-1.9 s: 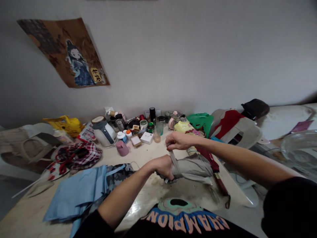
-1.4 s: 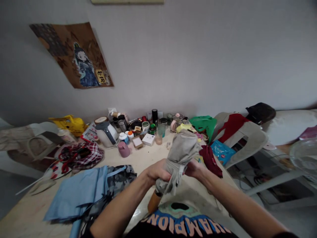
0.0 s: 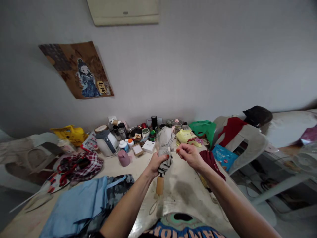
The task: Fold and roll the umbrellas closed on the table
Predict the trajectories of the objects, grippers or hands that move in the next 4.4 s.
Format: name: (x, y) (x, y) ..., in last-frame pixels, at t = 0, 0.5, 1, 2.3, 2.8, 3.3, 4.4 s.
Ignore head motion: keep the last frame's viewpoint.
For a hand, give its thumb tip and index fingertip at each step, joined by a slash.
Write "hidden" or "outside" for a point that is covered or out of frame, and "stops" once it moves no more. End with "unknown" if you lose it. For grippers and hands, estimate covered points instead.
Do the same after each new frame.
light grey folding umbrella with wooden handle: (165, 151) (162, 152) (167, 152) (167, 154) (168, 155) (211, 170) (211, 169)
light blue folding umbrella with black lining: (80, 205) (80, 205) (80, 205) (80, 205) (80, 205) (80, 205) (72, 213)
left hand: (170, 156)/(168, 156) (165, 157)/(165, 157) (171, 159)/(171, 153) (170, 153)/(168, 150) (175, 157)/(174, 159) (158, 173)/(158, 173) outside
right hand: (176, 149)/(180, 154) (174, 151)/(176, 157) (175, 152)/(179, 159) (170, 168)/(171, 155) (175, 177)/(173, 166) (218, 184)/(216, 182) (186, 180)/(185, 175)

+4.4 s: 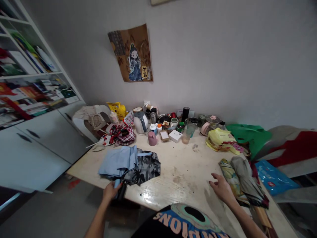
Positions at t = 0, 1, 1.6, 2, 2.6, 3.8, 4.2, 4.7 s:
light blue folding umbrella with black lining: (119, 162) (156, 172) (204, 187) (192, 169) (193, 174) (183, 166) (186, 170) (187, 169)
left hand: (120, 182)/(117, 185) (150, 142)/(153, 140) (197, 155)/(201, 153) (187, 145)/(190, 141) (183, 162)/(186, 156) (153, 152)/(154, 150) (157, 153)/(158, 147) (184, 171)/(188, 167)
right hand: (211, 180)/(211, 175) (217, 179)/(214, 175) (196, 166)/(198, 157) (206, 165)/(208, 158) (195, 164)/(194, 152) (218, 178)/(210, 170) (215, 176)/(211, 174) (196, 174)/(194, 161)

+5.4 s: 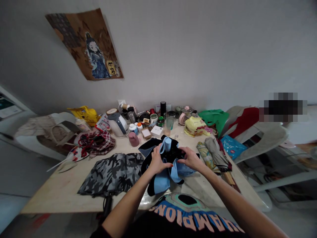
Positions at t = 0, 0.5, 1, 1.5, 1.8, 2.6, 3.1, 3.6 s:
light blue folding umbrella with black lining: (167, 163) (168, 164) (166, 162) (168, 163) (169, 162) (170, 161) (172, 160) (170, 143)
left hand: (171, 165)/(162, 143) (171, 158)/(167, 146) (170, 156)/(169, 150) (173, 158)/(172, 150) (174, 158)/(173, 153) (172, 161)/(170, 148) (172, 160)/(172, 165) (172, 146)/(176, 152)
right hand: (179, 161)/(178, 150) (178, 159)/(174, 151) (177, 155)/(173, 150) (177, 156)/(172, 154) (179, 148)/(175, 145) (169, 154)/(169, 152) (173, 153)/(175, 154) (177, 154)/(174, 149)

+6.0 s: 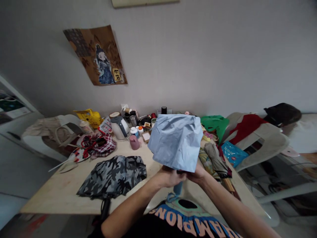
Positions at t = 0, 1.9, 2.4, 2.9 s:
light blue folding umbrella with black lining: (177, 144) (189, 146) (190, 141) (189, 147)
left hand: (185, 173)/(181, 168) (151, 146)/(151, 142) (183, 189)/(177, 146) (186, 170)/(172, 136)

